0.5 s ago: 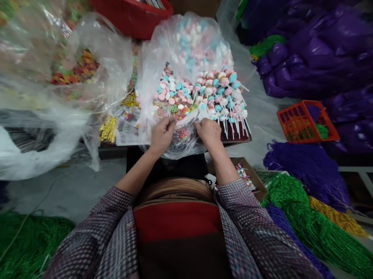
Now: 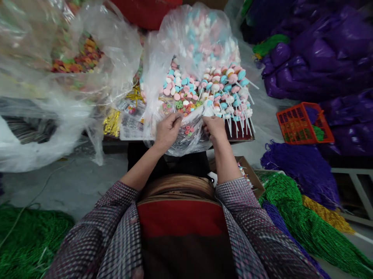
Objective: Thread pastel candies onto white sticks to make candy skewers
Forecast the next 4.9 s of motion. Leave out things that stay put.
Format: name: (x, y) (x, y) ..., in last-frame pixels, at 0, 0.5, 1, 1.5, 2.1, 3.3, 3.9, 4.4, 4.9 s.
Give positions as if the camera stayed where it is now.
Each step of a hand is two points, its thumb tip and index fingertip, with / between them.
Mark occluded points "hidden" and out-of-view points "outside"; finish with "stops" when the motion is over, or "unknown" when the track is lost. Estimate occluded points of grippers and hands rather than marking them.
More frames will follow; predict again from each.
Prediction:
white skewer stick: hidden (195, 125) (189, 133) (194, 135) (217, 137) (206, 130) (205, 128) (201, 115) (209, 128)
white marshmallow disc: hidden hidden hidden hidden hidden hidden hidden (187, 111) (196, 114)
left hand: (180, 118)/(184, 117) (182, 118)/(186, 118) (190, 116)/(192, 107) (184, 113)/(186, 108) (200, 129)/(201, 131) (185, 103)/(186, 101) (183, 107)/(186, 103) (187, 111)/(182, 110) (187, 111)/(180, 112)
right hand: (203, 119)/(204, 122) (186, 139)/(191, 141) (188, 153)/(191, 156) (199, 150)/(202, 155) (223, 116)/(218, 119) (207, 123)/(200, 127) (205, 124)/(200, 128) (192, 107)/(191, 118) (196, 113)/(197, 118)

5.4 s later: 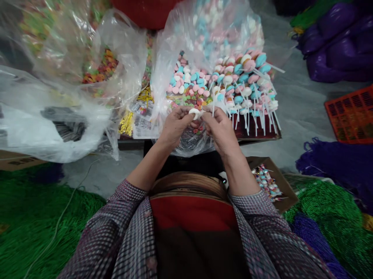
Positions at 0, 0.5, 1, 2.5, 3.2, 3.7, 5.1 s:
white skewer stick: (213, 115) (202, 129) (205, 142) (210, 123) (209, 122) (207, 127) (195, 122)
pink marshmallow disc: (195, 116) (192, 113) (194, 116) (210, 116) (210, 116) (206, 120) (194, 120)
white marshmallow disc: (195, 112) (193, 109) (195, 113) (210, 113) (210, 113) (206, 118) (194, 118)
left hand: (196, 112)/(192, 110) (194, 110)/(191, 106) (192, 116)/(192, 110) (174, 96)/(176, 93) (188, 105)/(190, 104) (186, 105)/(189, 101) (189, 101)/(190, 100)
right hand: (203, 110)/(201, 112) (194, 127)/(189, 131) (193, 125)/(193, 139) (208, 116)/(204, 123) (207, 117)/(203, 124) (203, 124)/(200, 128) (193, 125)/(192, 134)

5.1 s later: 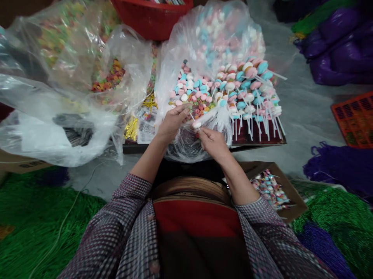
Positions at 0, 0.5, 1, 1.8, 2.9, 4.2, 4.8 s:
white skewer stick: (198, 127) (197, 123) (212, 121) (212, 122) (211, 123) (201, 138) (216, 124)
pink marshmallow disc: (197, 126) (197, 123) (213, 118) (212, 120) (209, 118) (201, 139) (216, 125)
white marshmallow disc: (196, 123) (196, 120) (213, 116) (212, 117) (209, 114) (200, 136) (216, 122)
green gummy candy: (188, 109) (192, 116) (213, 111) (212, 113) (209, 109) (198, 132) (216, 118)
white marshmallow disc: hidden hidden (184, 97) (186, 99) (201, 123) (193, 118) (215, 112)
left hand: (192, 107)/(193, 106) (200, 116)/(194, 123) (177, 103)/(178, 102) (185, 104)/(183, 99) (205, 123)/(200, 125) (191, 122)/(194, 117) (189, 107)/(197, 102)
right hand: (196, 130)/(195, 139) (194, 124)/(194, 134) (210, 118)/(205, 124) (208, 120)/(205, 126) (201, 120)/(203, 124) (199, 140)/(195, 149) (211, 124)/(207, 130)

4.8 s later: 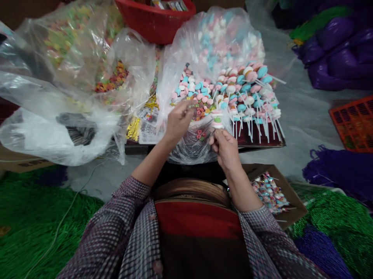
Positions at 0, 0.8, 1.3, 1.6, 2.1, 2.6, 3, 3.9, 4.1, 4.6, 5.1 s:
white skewer stick: (217, 126) (220, 127) (203, 126) (204, 128) (204, 130) (203, 130) (201, 131) (217, 121) (217, 122) (215, 123) (213, 114)
pink marshmallow disc: (217, 127) (220, 129) (203, 128) (204, 129) (204, 133) (203, 132) (201, 133) (217, 124) (217, 124) (215, 125) (213, 116)
white marshmallow disc: (217, 124) (220, 126) (203, 125) (204, 126) (204, 130) (203, 129) (201, 131) (217, 121) (217, 122) (215, 123) (213, 113)
green gummy candy: (217, 120) (220, 122) (201, 121) (202, 123) (203, 126) (202, 126) (199, 127) (217, 118) (217, 118) (215, 119) (213, 109)
white marshmallow disc: (217, 114) (221, 115) (199, 115) (200, 117) (200, 120) (200, 121) (197, 122) (216, 113) (217, 113) (215, 114) (212, 104)
green gummy candy: hidden hidden (188, 105) (190, 108) (184, 108) (192, 110) (192, 113) (216, 109) (216, 109) (214, 110) (211, 99)
left hand: (191, 109)/(199, 104) (188, 102)/(190, 104) (190, 109)/(190, 103) (193, 111)/(194, 107) (185, 106)/(186, 99) (192, 111)/(194, 104) (193, 110)/(193, 103) (184, 97)/(188, 98) (175, 93)/(176, 94) (181, 94)/(182, 92) (203, 117)/(199, 118)
right hand: (213, 126)/(209, 132) (216, 128)/(212, 133) (201, 128)/(197, 137) (202, 130)/(199, 139) (204, 132)/(198, 139) (201, 133)/(196, 141) (200, 134)/(194, 142) (214, 122)/(208, 129) (216, 122)/(210, 130) (213, 125)/(207, 133) (204, 115)/(204, 124)

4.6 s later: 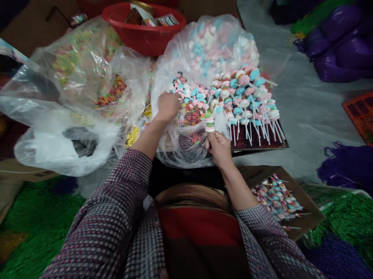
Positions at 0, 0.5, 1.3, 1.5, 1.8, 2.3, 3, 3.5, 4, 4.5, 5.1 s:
white skewer stick: (210, 128) (206, 120) (220, 120) (208, 125) (217, 120) (205, 125) (210, 130) (202, 147) (201, 146) (194, 137) (224, 108)
pink marshmallow disc: (210, 130) (206, 122) (220, 122) (209, 128) (218, 122) (205, 128) (211, 133) (203, 150) (202, 148) (196, 140) (227, 110)
white marshmallow disc: (210, 128) (206, 119) (221, 119) (208, 125) (217, 119) (205, 125) (210, 129) (201, 147) (200, 146) (194, 138) (225, 108)
green gummy candy: (210, 125) (206, 116) (222, 114) (207, 122) (217, 114) (204, 120) (210, 125) (199, 143) (198, 142) (192, 135) (222, 104)
white marshmallow disc: (209, 119) (204, 110) (223, 107) (206, 115) (217, 107) (203, 115) (208, 119) (196, 137) (196, 137) hidden hidden
green gummy candy: (208, 115) (203, 106) (223, 100) (203, 109) (217, 102) (202, 110) (206, 114) (193, 134) (194, 133) hidden hidden
blue marshmallow disc: hidden (195, 127) (198, 131) (196, 132) (196, 132) (198, 131) (188, 127) (189, 125) (192, 128) (184, 125) (211, 95)
pink marshmallow disc: hidden (196, 124) (208, 127) (198, 129) (205, 127) (199, 133) (189, 130) (188, 128) (193, 130) hidden hidden
left hand: (177, 101)/(178, 99) (197, 124)/(194, 124) (198, 129)/(194, 129) (197, 128)/(194, 128) (195, 129)/(193, 130) (195, 131)/(193, 130) (190, 125)/(188, 128) (188, 126)/(188, 123) (190, 130)/(192, 125) (183, 121)/(180, 120) (187, 127)/(187, 124)
right hand: (208, 130)/(204, 138) (197, 123)/(199, 130) (206, 124)/(205, 124) (197, 128)/(200, 127) (204, 124)/(202, 125) (197, 129)/(198, 132) (208, 134)/(204, 145) (201, 152)/(200, 161) (200, 148)/(196, 157) (199, 147)/(199, 155) (232, 118)/(224, 125)

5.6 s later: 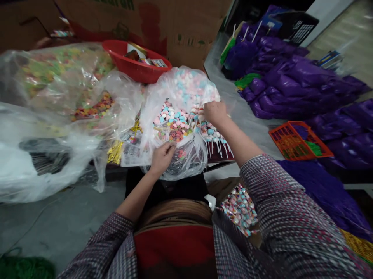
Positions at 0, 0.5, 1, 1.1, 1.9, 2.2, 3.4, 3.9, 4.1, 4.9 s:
white skewer stick: hidden hidden hidden hidden hidden hidden (204, 144) (201, 151) (196, 152) (197, 172)
left hand: (175, 146)/(177, 144) (176, 147)/(179, 145) (175, 147)/(178, 144) (174, 147)/(178, 144) (187, 147)/(192, 146) (194, 146)/(196, 148) (191, 149)/(189, 147) (186, 151)/(185, 160) (188, 159)/(186, 168) (192, 150)/(189, 153)
right hand: (201, 109)/(204, 110) (192, 131)/(188, 134) (198, 143)/(195, 143) (199, 143)/(196, 142) (201, 147)/(199, 139) (205, 146)/(204, 139) (207, 147)/(201, 143) (203, 152)/(198, 151) (197, 147)/(191, 152) (190, 160)/(184, 163)

